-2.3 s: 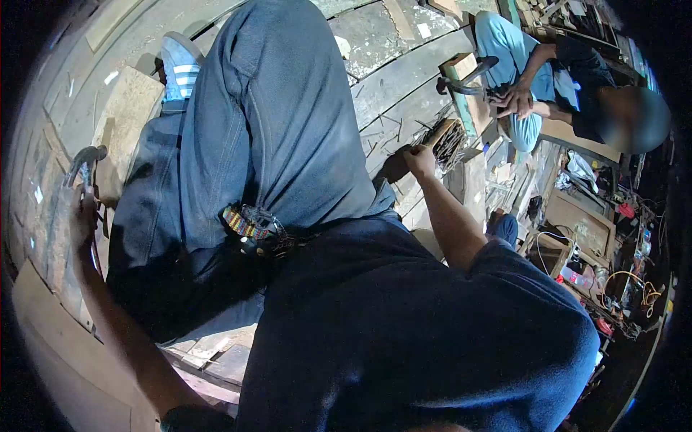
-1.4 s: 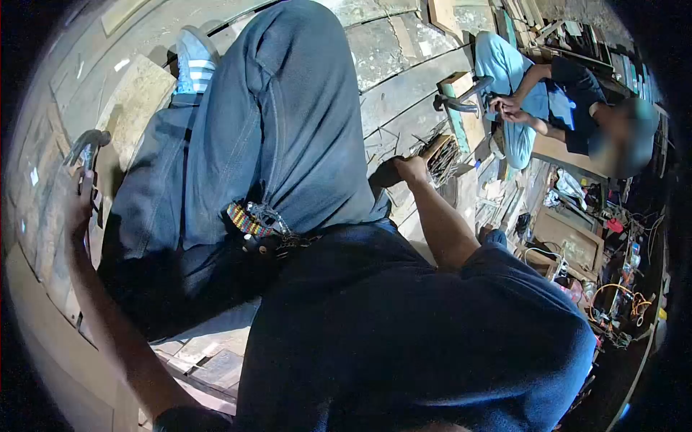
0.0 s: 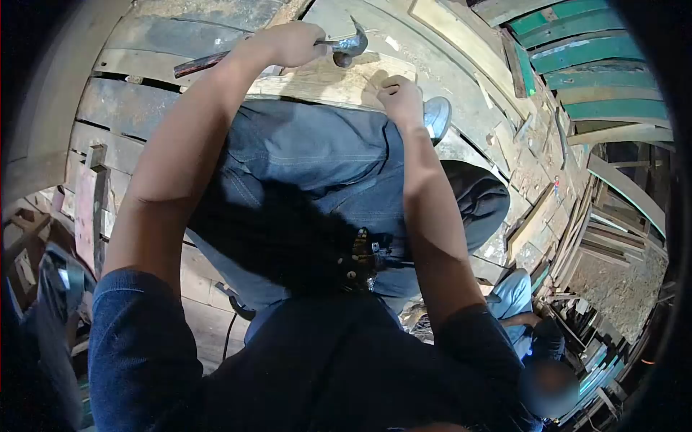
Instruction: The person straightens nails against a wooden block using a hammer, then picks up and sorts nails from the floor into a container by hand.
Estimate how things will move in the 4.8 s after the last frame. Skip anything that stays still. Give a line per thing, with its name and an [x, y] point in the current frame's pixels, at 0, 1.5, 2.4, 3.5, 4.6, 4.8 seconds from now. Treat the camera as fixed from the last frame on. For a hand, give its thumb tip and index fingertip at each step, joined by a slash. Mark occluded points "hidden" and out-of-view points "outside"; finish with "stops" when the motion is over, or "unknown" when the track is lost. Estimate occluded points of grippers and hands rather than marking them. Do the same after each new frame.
claw hammer: [292, 51] [326, 64] [325, 59] [319, 70] [324, 66] [318, 71]
left hand: [327, 47]/[318, 43] [353, 69]/[352, 58] [352, 65]/[351, 56] [352, 74]/[352, 64] [353, 73]/[352, 60] [346, 74]/[345, 63]

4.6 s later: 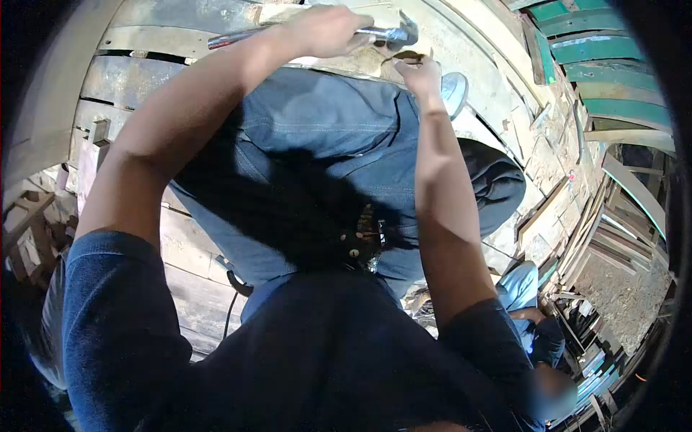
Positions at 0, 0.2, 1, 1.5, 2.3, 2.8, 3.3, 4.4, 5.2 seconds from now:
claw hammer: [333, 33] [327, 38] [325, 32] [318, 25] [331, 26] [342, 28] [324, 22] [336, 26] [334, 24]
metal nail: [402, 59] [402, 58] [399, 56] [398, 44] hidden hidden hidden hidden hidden
left hand: [365, 41]/[364, 29] [357, 42]/[357, 32] [357, 39]/[353, 31] [351, 28]/[347, 19] [347, 33]/[344, 25] [349, 34]/[336, 30] [333, 23]/[330, 18] [345, 30]/[332, 29] [344, 27]/[334, 26]
right hand: [399, 61]/[404, 61] [395, 62]/[404, 61] [398, 61]/[406, 61] [405, 56]/[408, 54] [470, 281]/[473, 280] [458, 296]/[458, 298] [449, 307]/[449, 307] [411, 284]/[410, 288] [407, 284]/[404, 286]

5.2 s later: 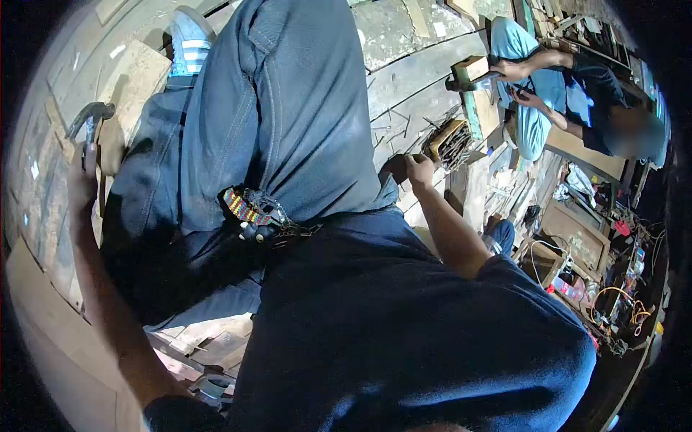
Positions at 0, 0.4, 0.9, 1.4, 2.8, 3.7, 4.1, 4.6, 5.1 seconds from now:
claw hammer: [88, 151] [90, 152] [65, 174] [84, 167] [83, 171] [65, 190] [22, 253] [76, 268] hidden
metal nail: hidden [423, 20] [114, 86] [123, 95] [127, 90] hidden hidden hidden hidden
left hand: [90, 145]/[92, 146] [93, 146]/[90, 139] [65, 161]/[67, 161] [82, 144]/[82, 142] [83, 146]/[81, 139] [73, 159]/[67, 161] [25, 207]/[21, 211] [76, 269]/[81, 267] [131, 283]/[133, 280]
right hand: [406, 156]/[407, 159] [405, 51]/[409, 43] [118, 85]/[116, 82] [131, 84]/[133, 79] [131, 80]/[131, 74] [453, 80]/[433, 78] [498, 86]/[485, 84] [430, 77]/[420, 51] [405, 71]/[394, 46]

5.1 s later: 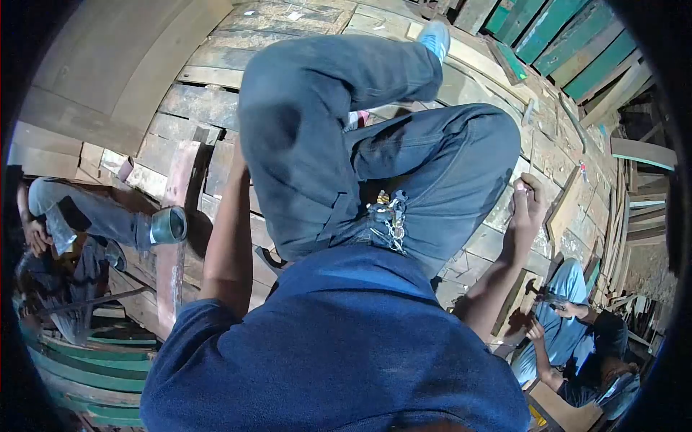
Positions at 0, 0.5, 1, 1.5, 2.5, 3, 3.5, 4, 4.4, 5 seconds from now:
claw hammer: hidden hidden hidden hidden hidden hidden hidden [257, 40] [269, 67] [275, 72]
metal nail: hidden hidden hidden hidden hidden hidden hidden [486, 289] [487, 334] hidden
left hand: [266, 125]/[260, 129] [246, 172]/[243, 176] [251, 178]/[248, 183] [257, 174]/[254, 178] [263, 178]/[259, 182] [256, 161]/[252, 166] [251, 130]/[247, 136] [268, 39]/[260, 49] [274, 66]/[261, 72] [278, 72]/[269, 79]
right hand: [520, 185]/[521, 176] [534, 202]/[535, 193] [529, 183]/[531, 175] [533, 173]/[533, 163] [545, 177]/[546, 167] [544, 210]/[545, 200] [514, 228]/[512, 221] [483, 299]/[486, 296] [487, 332]/[490, 334] [459, 290]/[473, 299]

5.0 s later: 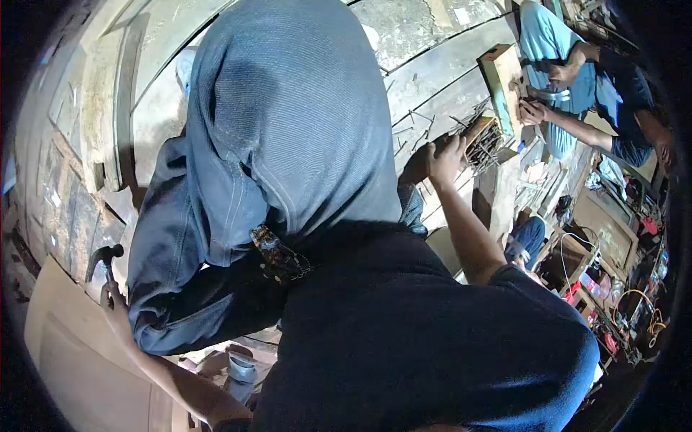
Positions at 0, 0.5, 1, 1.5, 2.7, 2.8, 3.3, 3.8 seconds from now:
metal nail: hidden hidden hidden [440, 108] [427, 66] [447, 67] [461, 80] [408, 75]
right hand: [434, 142]/[457, 136] [442, 138]/[460, 156] [444, 140]/[453, 143] [439, 128]/[435, 115] [429, 67]/[427, 64] [445, 75]/[439, 67] [463, 72]/[455, 73] [427, 80]/[429, 76]

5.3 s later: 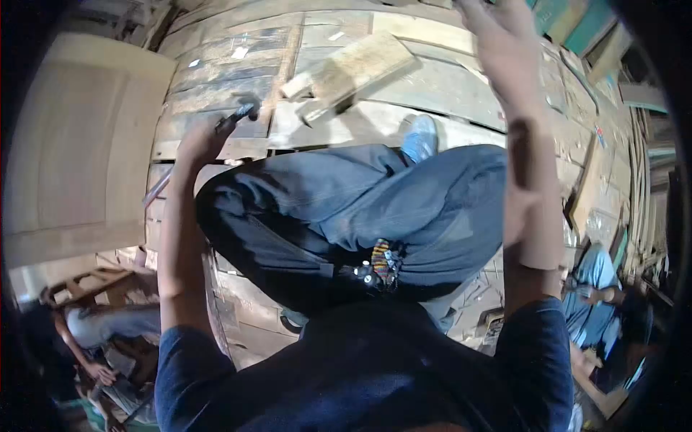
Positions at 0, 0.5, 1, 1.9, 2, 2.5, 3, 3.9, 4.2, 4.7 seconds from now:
claw hammer: [208, 138] [278, 86] [294, 92] [327, 82] [329, 78] [317, 76] [308, 87] [309, 102] [312, 105] [319, 108]
metal nail: hidden [364, 73] [358, 68] [363, 76] [361, 75] [356, 72] [405, 12] hidden hidden hidden
left hand: [231, 123]/[221, 127] [304, 69]/[296, 74] [312, 86]/[302, 86] [337, 81]/[328, 77] [339, 74]/[331, 69] [326, 71]/[316, 75] [316, 86]/[313, 81] [321, 105]/[312, 97] [324, 107]/[317, 98] [329, 111]/[317, 111]
right hand: outside [375, 74]/[376, 72] [373, 71]/[376, 69] [367, 79]/[383, 73] [368, 78]/[384, 72] [368, 78]/[375, 71] [397, 8]/[404, 3] [514, 325]/[515, 329] [515, 289]/[517, 288] [511, 268]/[515, 264]

